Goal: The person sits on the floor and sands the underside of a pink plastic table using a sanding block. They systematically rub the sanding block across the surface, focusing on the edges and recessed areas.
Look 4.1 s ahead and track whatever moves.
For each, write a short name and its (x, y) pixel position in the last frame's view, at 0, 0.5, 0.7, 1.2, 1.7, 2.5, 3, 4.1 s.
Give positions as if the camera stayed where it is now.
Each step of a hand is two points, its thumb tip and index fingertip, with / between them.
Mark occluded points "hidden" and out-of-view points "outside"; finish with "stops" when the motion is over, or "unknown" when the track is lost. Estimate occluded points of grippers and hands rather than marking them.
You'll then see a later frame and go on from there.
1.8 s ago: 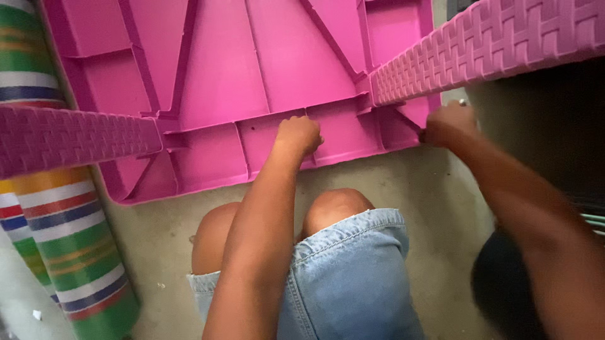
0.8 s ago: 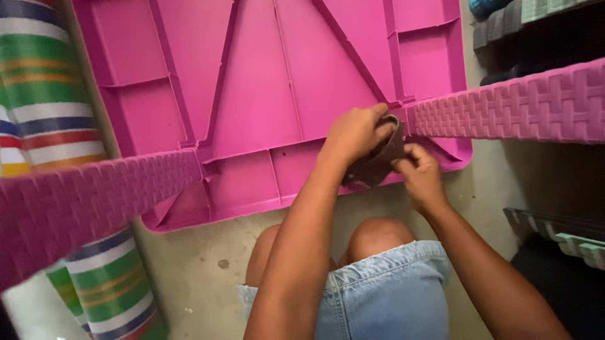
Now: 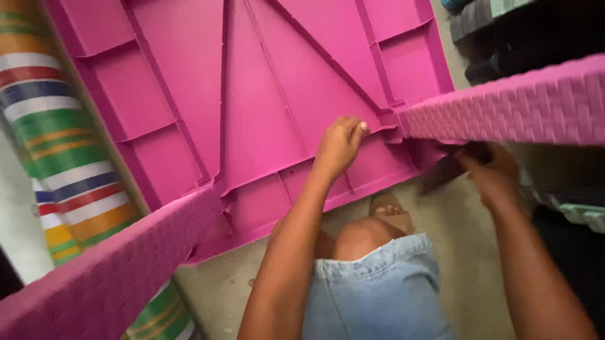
dark brown cloth: (450, 166) (421, 46) (418, 31) (428, 26) (430, 38) (426, 10) (464, 64) (394, 128)
left hand: (363, 124)/(362, 126) (330, 124)/(330, 98) (328, 122)/(333, 96) (326, 119)/(333, 93) (330, 118)/(334, 89) (337, 125)/(336, 90) (342, 125)/(335, 92) (353, 116)/(350, 116)
right hand: (453, 153)/(468, 142) (434, 73)/(436, 49) (417, 68)/(411, 42) (428, 56)/(426, 41) (427, 54)/(425, 34) (414, 43)/(408, 25) (442, 85)/(438, 80) (393, 154)/(392, 142)

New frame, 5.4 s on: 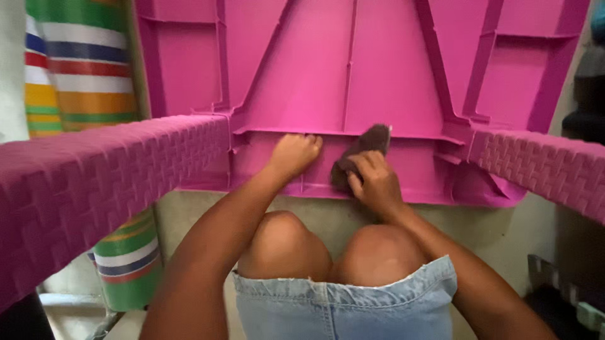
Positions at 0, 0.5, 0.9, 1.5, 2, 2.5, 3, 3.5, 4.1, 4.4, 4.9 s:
dark brown cloth: (361, 153) (367, 92) (401, 129) (337, 87) (317, 109) (252, 77) outside outside (338, 145) (302, 81) (346, 81)
left hand: (313, 146)/(315, 140) (316, 141)/(314, 141) (243, 223)/(241, 224) (285, 128)/(286, 121) (250, 75)/(243, 74) (268, 117)/(267, 119) (284, 118)/(256, 81) (286, 113)/(259, 75) (289, 118)/(262, 81) stops
right hand: (352, 173)/(352, 159) (373, 101)/(372, 82) (397, 130)/(402, 121) (313, 111)/(309, 108) (272, 108)/(273, 93) (257, 99)/(247, 86) outside outside (329, 126)/(336, 124) (304, 73)/(299, 61) (327, 114)/(336, 109)

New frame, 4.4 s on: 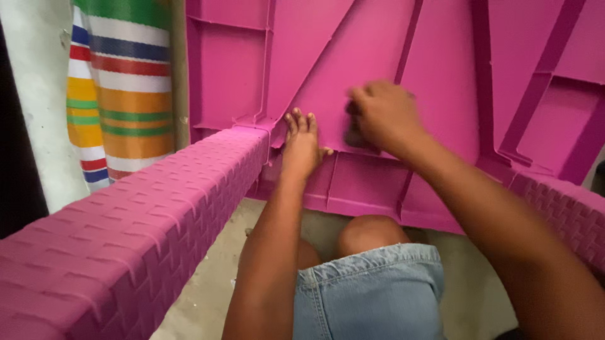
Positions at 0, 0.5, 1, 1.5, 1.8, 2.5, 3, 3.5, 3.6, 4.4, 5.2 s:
dark brown cloth: (355, 127) (395, 127) (402, 97) (415, 144) (409, 88) (429, 77) (408, 126) (404, 117) (409, 117) stops
left hand: (331, 152)/(308, 113) (331, 152)/(308, 112) (333, 152)/(310, 112) (332, 153)/(310, 113) (332, 154)/(310, 115) (335, 157)/(309, 117) (341, 156)/(311, 116) stops
right hand: (359, 121)/(355, 107) (371, 157)/(381, 152) (371, 142)/(371, 137) (399, 172)/(411, 166) (366, 128)/(367, 121) (381, 127)/(383, 122) (373, 160)/(377, 159) (356, 144)/(357, 140) (357, 152)/(360, 149) (371, 153)/(368, 146) (372, 159)/(373, 154)

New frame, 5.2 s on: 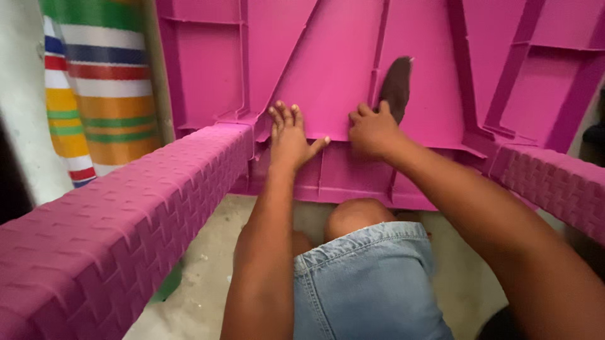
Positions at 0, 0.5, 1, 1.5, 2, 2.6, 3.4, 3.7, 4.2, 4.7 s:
dark brown cloth: (393, 94) (408, 141) (423, 185) (441, 228) (442, 113) (417, 67) (467, 118) (433, 77) outside outside
left hand: (328, 141)/(291, 105) (329, 136)/(292, 103) (356, 132)/(356, 130) (356, 127)/(354, 126) (312, 146)/(311, 142) (360, 123)/(333, 70) (366, 113)/(335, 59) (366, 118)/(333, 59) (365, 114)/(332, 54) (363, 111)/(330, 51)
right hand: (356, 141)/(357, 135) (410, 194)/(415, 182) (379, 182)/(383, 177) (450, 233)/(456, 229) (438, 120)/(451, 96) (419, 84)/(427, 60) (414, 117)/(424, 121) (430, 95)/(440, 80) outside outside

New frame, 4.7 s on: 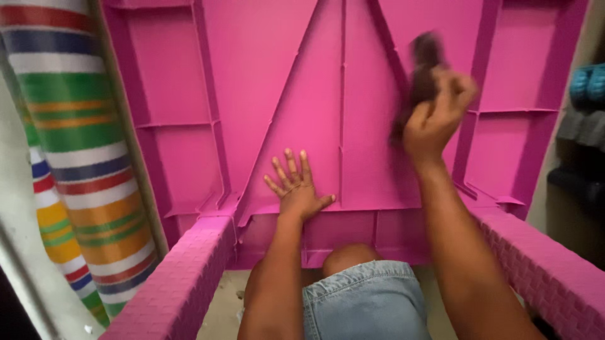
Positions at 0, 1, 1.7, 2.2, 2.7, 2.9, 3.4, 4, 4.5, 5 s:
dark brown cloth: (420, 83) hidden outside (406, 11) (429, 43) (430, 68) (416, 94) (423, 86) outside outside
left hand: (335, 200)/(300, 152) (335, 200)/(299, 152) (336, 198)/(298, 151) (335, 198)/(298, 150) (333, 197)/(296, 149) (333, 200)/(294, 151) (322, 177)/(296, 151) (385, 150)/(369, 88) (380, 153)/(368, 85) (388, 153)/(376, 84)

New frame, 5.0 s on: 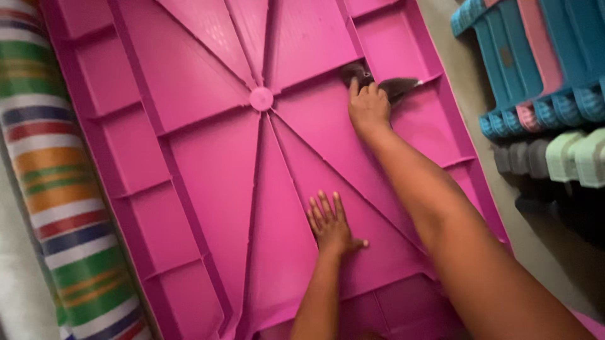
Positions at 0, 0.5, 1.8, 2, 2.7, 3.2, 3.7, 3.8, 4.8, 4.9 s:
dark brown cloth: (376, 83) (420, 210) (466, 209) (466, 209) (516, 253) (381, 277) (447, 143) (450, 138) (397, 106) (408, 126)
right hand: (358, 97)/(359, 84) (398, 210)/(402, 210) (421, 322)/(416, 311) (498, 300)/(496, 286) (522, 263)/(516, 253) (406, 280)/(407, 262) (414, 158)/(424, 147) (420, 153)/(436, 143) (401, 120)/(400, 120) (411, 143)/(407, 139)

